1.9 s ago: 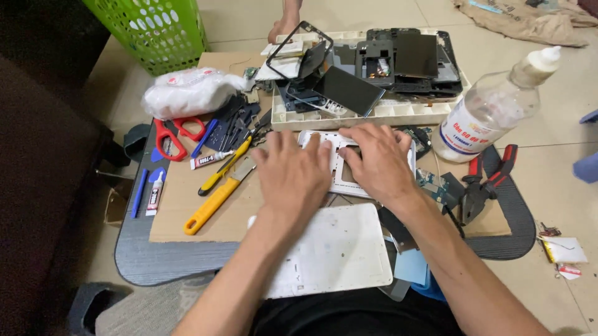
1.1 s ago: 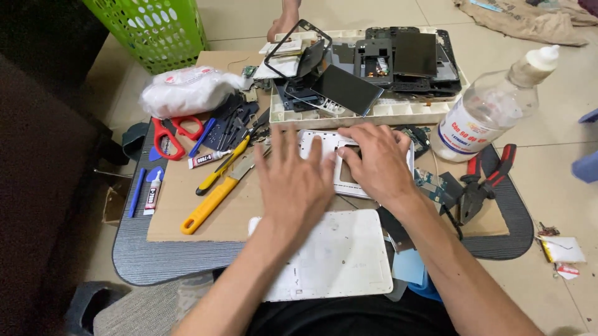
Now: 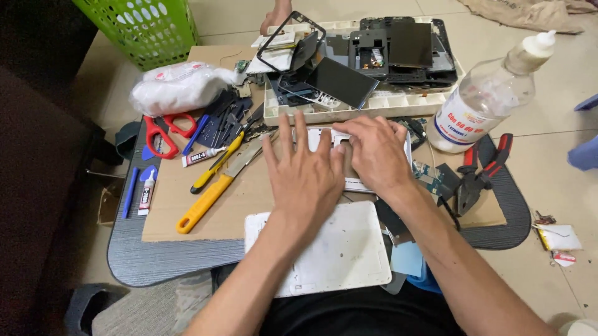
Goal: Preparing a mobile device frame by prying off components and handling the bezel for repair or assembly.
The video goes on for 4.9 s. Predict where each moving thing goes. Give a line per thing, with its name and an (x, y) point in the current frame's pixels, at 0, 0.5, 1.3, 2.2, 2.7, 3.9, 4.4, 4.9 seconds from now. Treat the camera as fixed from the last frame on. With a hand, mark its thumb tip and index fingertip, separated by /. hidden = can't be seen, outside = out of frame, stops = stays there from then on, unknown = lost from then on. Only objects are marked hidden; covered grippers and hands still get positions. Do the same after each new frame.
white tablet frame with rectangular cutout: (349, 159) (348, 157) (347, 157) (343, 158) (345, 158) (350, 123) (341, 127) (339, 126)
left hand: (339, 146)/(325, 134) (349, 149)/(333, 132) (326, 147)/(314, 133) (293, 146)/(284, 134) (294, 155)/(297, 152) (308, 163)/(307, 158) (299, 168)/(300, 161) (296, 144)/(299, 143)
right hand: (354, 140)/(335, 129) (354, 140)/(334, 129) (353, 139)/(333, 128) (349, 134)/(327, 128) (347, 134)/(328, 135) (353, 135)/(356, 124) stops

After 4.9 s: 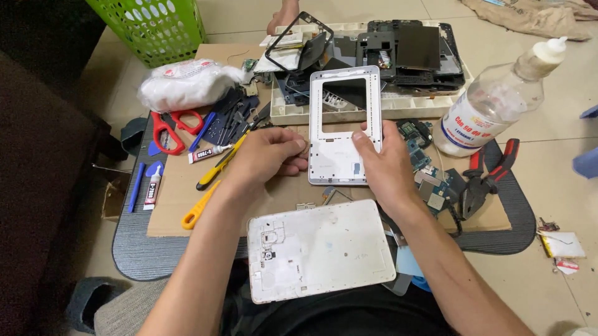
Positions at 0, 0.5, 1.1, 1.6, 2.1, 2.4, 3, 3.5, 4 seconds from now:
small brownish scrap: hidden hidden (310, 164) (302, 175) (302, 175) (306, 166) (313, 149) (312, 151) (313, 163)
left hand: (302, 145)/(305, 144) (308, 158)/(308, 154) (295, 147)/(298, 143) (267, 125)/(283, 132) (288, 167)/(298, 152) (297, 181)/(302, 178) (302, 151)/(303, 154) (295, 154)/(303, 159) (299, 169)/(305, 170)

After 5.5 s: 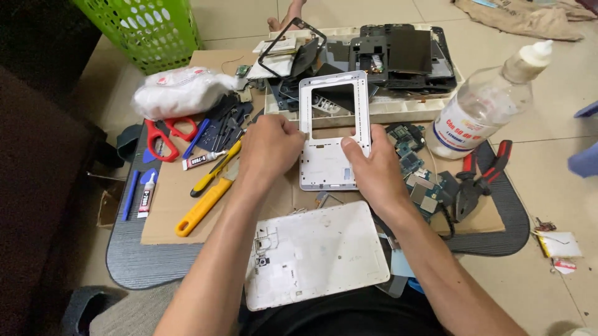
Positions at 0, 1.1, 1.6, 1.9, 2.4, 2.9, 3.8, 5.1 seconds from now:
small brownish scrap: (306, 136) (298, 138) (297, 123) (303, 126) (303, 138) hidden hidden (302, 176)
left hand: (291, 137)/(299, 144) (285, 137)/(290, 147) (280, 128)/(288, 132) (287, 130)/(295, 133) (293, 144)/(295, 146) (292, 146)/(296, 150) (281, 113)/(286, 117) (288, 177)/(292, 181)

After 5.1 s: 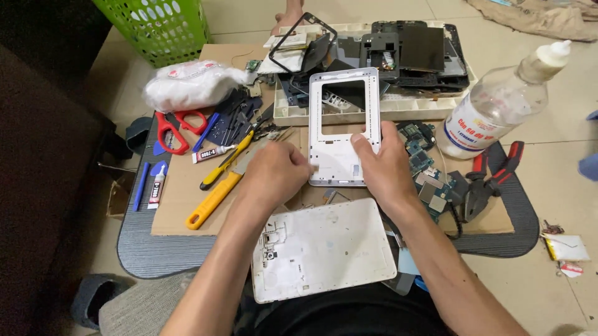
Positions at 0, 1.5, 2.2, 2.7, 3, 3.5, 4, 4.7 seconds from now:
small brownish scrap: (315, 169) (333, 167) (339, 168) (343, 168) (347, 166) (337, 166) (340, 167) (343, 165)
left hand: (301, 170)/(305, 174) (325, 172)/(313, 164) (331, 170)/(317, 163) (339, 173)/(318, 167) (338, 167)/(315, 161) (331, 168)/(314, 163) (333, 169)/(312, 156) (335, 166)/(316, 156)

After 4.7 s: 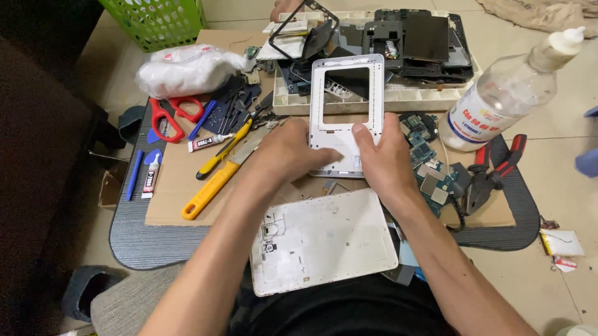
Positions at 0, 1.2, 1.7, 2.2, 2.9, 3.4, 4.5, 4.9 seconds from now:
small brownish scrap: (341, 158) (346, 156) (349, 166) (341, 162) (358, 140) (349, 151) (349, 138) (338, 159)
left hand: (333, 159)/(313, 149) (336, 157)/(317, 149) (340, 166)/(317, 150) (333, 162)/(316, 144) (347, 141)/(312, 134) (344, 155)/(321, 144) (341, 141)/(314, 135) (334, 161)/(314, 148)

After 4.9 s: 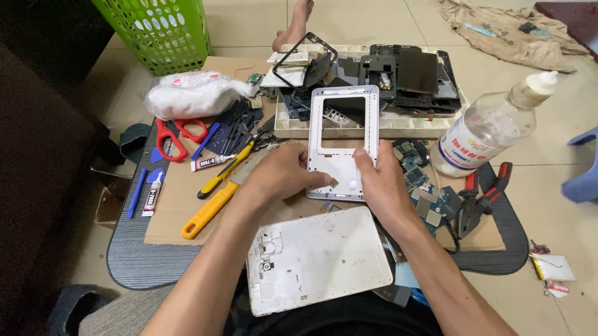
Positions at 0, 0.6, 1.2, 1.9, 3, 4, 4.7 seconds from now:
white tablet frame with rectangular cutout: (343, 146) (344, 144) (341, 146) (340, 145) (359, 140) stops
small brownish scrap: (334, 183) (341, 190) (335, 193) (331, 195) hidden hidden hidden
left hand: (330, 185)/(310, 172) (340, 190)/(318, 171) (333, 198)/(316, 177) (320, 198)/(306, 173) (306, 175)/(318, 174) (306, 174)/(312, 167) (299, 172)/(305, 166)
right hand: (359, 152)/(364, 148) (359, 150)/(364, 147) (358, 152)/(364, 149) (360, 153)/(362, 150) (342, 152)/(348, 150) (358, 144)/(337, 142) (355, 145)/(335, 141)

